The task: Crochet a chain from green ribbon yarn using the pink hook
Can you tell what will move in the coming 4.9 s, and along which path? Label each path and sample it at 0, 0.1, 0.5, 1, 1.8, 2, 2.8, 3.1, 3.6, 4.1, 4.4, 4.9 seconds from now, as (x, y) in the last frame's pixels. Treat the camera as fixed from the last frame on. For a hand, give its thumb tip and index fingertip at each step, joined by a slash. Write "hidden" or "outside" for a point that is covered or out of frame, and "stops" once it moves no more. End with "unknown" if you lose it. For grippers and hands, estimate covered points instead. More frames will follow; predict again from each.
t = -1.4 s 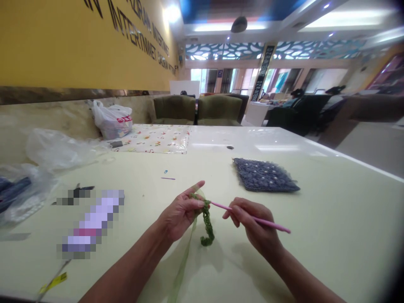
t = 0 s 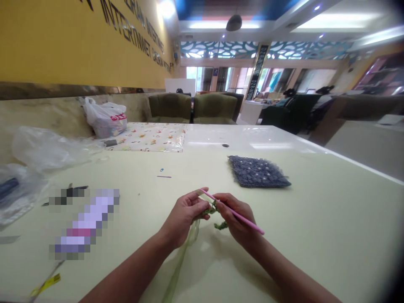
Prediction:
pink crochet hook: (233, 212) (234, 211) (241, 202) (243, 207) (229, 220) (223, 220) (245, 207) (235, 211) (239, 202) (222, 218) (228, 230) (241, 221)
green ribbon yarn crochet chain: (215, 212) (216, 211) (224, 210) (222, 216) (209, 206) (212, 207) (222, 209) (218, 212) (224, 207) (209, 207) (213, 211) (203, 216)
left hand: (211, 200)/(211, 189) (213, 204)/(213, 191) (207, 210)/(211, 191) (201, 210)/(212, 194) (210, 205)/(202, 181) (215, 208)/(206, 186) (201, 199)/(202, 182) (216, 211)/(214, 189) (205, 198)/(195, 173) (212, 207)/(193, 179) (213, 212)/(207, 185) (198, 201)/(198, 176)
right hand: (219, 203)/(211, 201) (219, 203)/(212, 202) (229, 195)/(219, 203) (231, 201)/(220, 214) (216, 208)/(213, 214) (215, 208)/(214, 214) (231, 199)/(230, 214) (220, 202)/(220, 213) (224, 195)/(223, 206) (211, 208)/(216, 218) (214, 212)/(214, 218) (225, 209)/(224, 220)

